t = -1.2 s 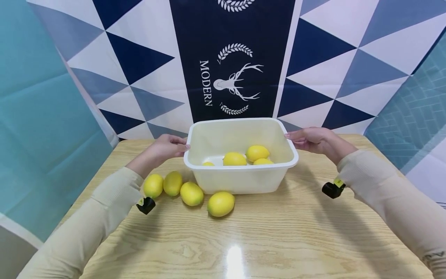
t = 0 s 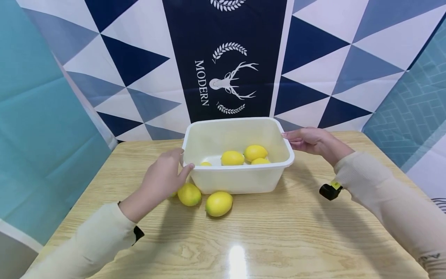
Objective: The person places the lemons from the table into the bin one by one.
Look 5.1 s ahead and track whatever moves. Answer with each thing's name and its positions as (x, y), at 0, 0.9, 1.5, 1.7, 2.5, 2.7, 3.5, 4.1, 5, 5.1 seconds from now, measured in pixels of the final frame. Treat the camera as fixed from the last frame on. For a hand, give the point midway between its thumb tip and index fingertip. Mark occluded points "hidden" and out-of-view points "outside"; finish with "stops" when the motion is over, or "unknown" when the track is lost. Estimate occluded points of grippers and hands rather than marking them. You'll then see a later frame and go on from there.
yellow lemon: (219, 204) (219, 204) (220, 203) (223, 204) (228, 219) (227, 220) (222, 228) (223, 231) (220, 221) (219, 216)
left hand: (195, 160) (228, 202) (233, 206) (234, 206) (239, 220) (237, 223) (231, 233) (232, 236) (227, 227) (227, 220)

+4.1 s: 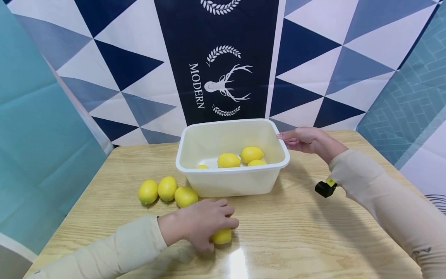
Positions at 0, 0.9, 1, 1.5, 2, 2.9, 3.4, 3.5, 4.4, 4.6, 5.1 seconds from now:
yellow lemon: (220, 233) (216, 224) (215, 218) (215, 201) (222, 174) (226, 144) (228, 144) (229, 143) (228, 151) (231, 156) (231, 156)
left hand: (229, 238) (223, 229) (223, 222) (223, 205) (232, 177) (236, 148) (237, 147) (239, 147) (242, 153) (242, 153) (238, 154)

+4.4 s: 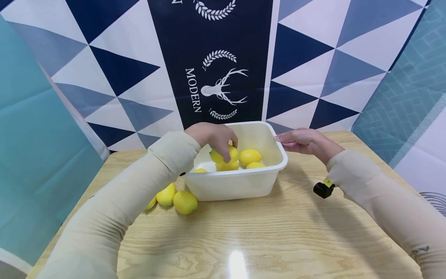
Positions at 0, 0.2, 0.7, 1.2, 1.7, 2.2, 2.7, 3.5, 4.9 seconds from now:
yellow lemon with green tip: (185, 202) (185, 202) (185, 202) (185, 202) (185, 202) (185, 202) (185, 202) (187, 202) (185, 218)
left hand: (239, 156) (239, 156) (235, 158) (223, 168) (215, 180) (203, 195) (195, 206) (195, 206) (197, 221)

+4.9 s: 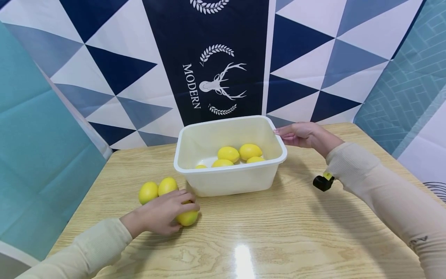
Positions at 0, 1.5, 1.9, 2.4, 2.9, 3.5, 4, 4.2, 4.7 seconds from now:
yellow lemon with green tip: (186, 215) (188, 222) (189, 219) (192, 214) (191, 211) (192, 210) (193, 210) (195, 207) (202, 195)
left hand: (198, 217) (199, 225) (201, 222) (204, 217) (204, 214) (205, 213) (205, 212) (206, 210) (214, 199)

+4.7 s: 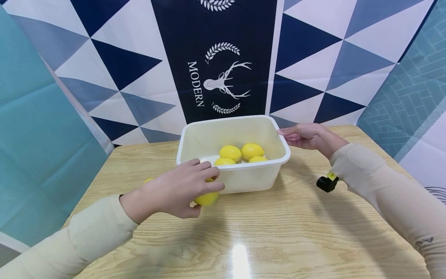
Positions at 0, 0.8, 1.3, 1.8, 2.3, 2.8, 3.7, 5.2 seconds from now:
yellow lemon with green tip: (206, 194) (210, 164) (211, 153) (215, 140) (218, 129) (221, 124) (221, 125) (208, 157)
left hand: (217, 198) (223, 168) (225, 157) (228, 145) (231, 134) (233, 129) (232, 129) (188, 136)

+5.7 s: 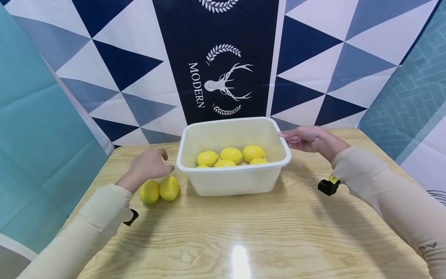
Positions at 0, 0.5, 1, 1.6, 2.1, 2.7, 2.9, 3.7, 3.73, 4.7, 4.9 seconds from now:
yellow lemon: (169, 188) (170, 186) (176, 183) (178, 191) (177, 197) (177, 205) (177, 207) (182, 213) (182, 213) (187, 216) (188, 215)
left hand: (175, 163) (177, 180) (186, 183) (190, 193) (187, 200) (188, 208) (188, 210) (191, 215) (192, 215) (197, 219) (198, 218)

